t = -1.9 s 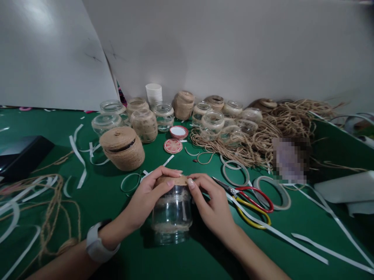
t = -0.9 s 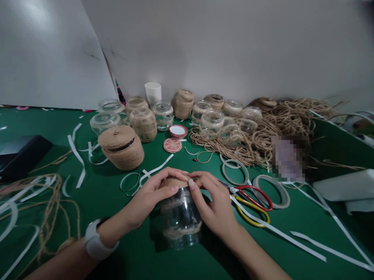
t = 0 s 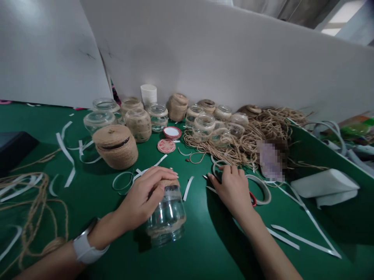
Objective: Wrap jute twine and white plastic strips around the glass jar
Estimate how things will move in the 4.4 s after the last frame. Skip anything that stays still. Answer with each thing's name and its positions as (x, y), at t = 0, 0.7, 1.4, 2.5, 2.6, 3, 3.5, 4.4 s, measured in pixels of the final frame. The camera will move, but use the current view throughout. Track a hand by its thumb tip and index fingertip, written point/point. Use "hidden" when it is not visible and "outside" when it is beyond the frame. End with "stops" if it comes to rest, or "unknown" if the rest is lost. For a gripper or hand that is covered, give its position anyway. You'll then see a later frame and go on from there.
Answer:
glass jar with twine-covered base: (165, 212) (190, 205) stops
thin white tape roll: (223, 167) (195, 163) (191, 144) (204, 166) (200, 159) (198, 166) (200, 160) (203, 159)
left hand: (166, 183)/(178, 181) (172, 160)/(176, 159) (185, 153)/(184, 164) (191, 156)/(192, 162) (187, 156)/(189, 156) (189, 167)/(191, 169) (191, 168)/(197, 154) (190, 170)/(202, 161)
right hand: (211, 171)/(218, 173) (193, 180)/(187, 179) (197, 180)/(207, 176) (196, 182)/(190, 182) (199, 179)/(211, 172) (207, 172)/(203, 159) (195, 171)/(189, 169) (196, 170)/(191, 168)

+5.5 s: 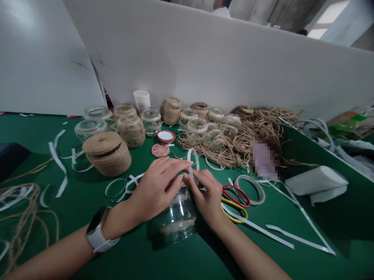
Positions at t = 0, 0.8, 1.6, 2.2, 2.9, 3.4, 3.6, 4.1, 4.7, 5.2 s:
left hand: (180, 175)/(193, 168) (181, 175)/(191, 169) (182, 178)/(190, 180) (187, 170)/(187, 170) (186, 176)/(189, 174) (184, 180)/(187, 178) (182, 182)/(189, 178) (181, 179)/(186, 163) (183, 177)/(185, 178) (179, 172)/(180, 174)
right hand: (188, 176)/(183, 172) (188, 176)/(184, 172) (187, 177)/(181, 174) (184, 181)/(179, 175) (185, 181)/(179, 178) (183, 183)/(176, 177) (182, 182)/(176, 177) (183, 181)/(177, 176) (189, 177)/(184, 172) (192, 173)/(188, 172)

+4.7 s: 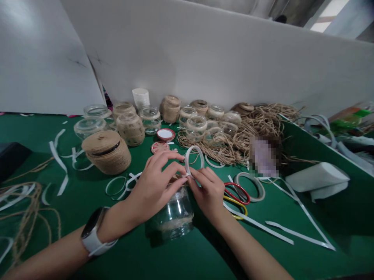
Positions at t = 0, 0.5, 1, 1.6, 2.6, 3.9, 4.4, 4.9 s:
thin white tape roll: (195, 162) (192, 158) (199, 155) (195, 156) (200, 167) (195, 173) stops
left hand: (182, 174)/(184, 175) (178, 169)/(179, 172) (182, 172)/(183, 161) (180, 170)/(180, 175) (183, 173)/(180, 178) (182, 151)/(193, 167) (187, 158)/(195, 173) (184, 169)/(192, 169)
right hand: (189, 175)/(183, 170) (191, 171)/(188, 170) (195, 171)/(188, 166) (192, 175)/(185, 168) (191, 186)/(181, 177) (197, 173)/(195, 167) (196, 174)/(195, 174) (196, 170)/(198, 176)

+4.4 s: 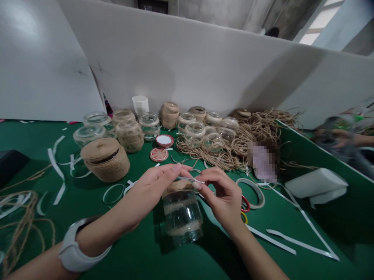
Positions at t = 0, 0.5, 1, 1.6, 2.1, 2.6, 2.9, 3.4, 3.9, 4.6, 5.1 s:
glass jar with twine-covered base: (182, 212) (182, 212) (185, 212) (169, 219) (166, 219) (165, 220) (165, 220) (165, 221) (164, 221) (166, 220) (167, 218)
short piece of white tape: (190, 179) (192, 175) (208, 158) (180, 163) (181, 186) (171, 196) stops
left hand: (186, 166)/(194, 181) (183, 176)/(191, 176) (196, 194)/(191, 157) (168, 209)/(177, 187) (159, 192)/(164, 192) (160, 195)/(155, 196) (162, 192)/(155, 197) (154, 193)/(154, 196) (161, 196)/(159, 195) (162, 194)/(160, 189) (162, 193)/(163, 188)
right hand: (195, 182)/(194, 182) (195, 178)/(197, 184) (215, 164)/(213, 166) (181, 187)/(184, 169) (186, 178)/(188, 188) (176, 188)/(181, 202) (174, 188)/(180, 202) (176, 188)/(181, 201) (174, 188)/(182, 203) (177, 188)/(183, 202) (179, 188)/(184, 199)

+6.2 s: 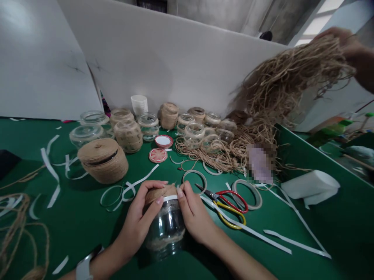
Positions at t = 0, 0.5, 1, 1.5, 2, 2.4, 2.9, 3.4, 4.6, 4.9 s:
smartphone in purple case: (261, 165) (261, 165) (261, 165) (261, 165) (258, 162) (264, 162) (320, 202) (311, 223) (304, 235) (304, 235)
left hand: (161, 194)/(163, 187) (161, 194)/(162, 187) (160, 194)/(162, 187) (163, 192)/(165, 186) (162, 193)/(165, 186) (162, 193)/(165, 186) (162, 192)/(165, 186) (162, 192)/(165, 186) (168, 197)/(170, 186) (168, 198)/(171, 187)
right hand: (178, 191)/(179, 200) (179, 191)/(179, 200) (177, 190)/(178, 200) (197, 183)/(200, 196) (252, 160)/(265, 162) (257, 166)/(271, 150) (313, 201)/(345, 183) (310, 226)/(331, 208) (175, 201)/(171, 200) (176, 198)/(171, 200)

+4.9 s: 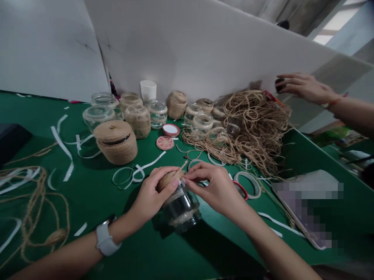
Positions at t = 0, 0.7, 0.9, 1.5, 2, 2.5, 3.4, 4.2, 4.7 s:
right hand: (185, 180)/(180, 182) (184, 180)/(182, 185) (184, 181)/(181, 186) (187, 178)/(183, 180) (190, 183)/(189, 187) (186, 181)/(190, 186) (188, 177)/(188, 186) (186, 182)/(186, 185) (186, 180)/(189, 186)

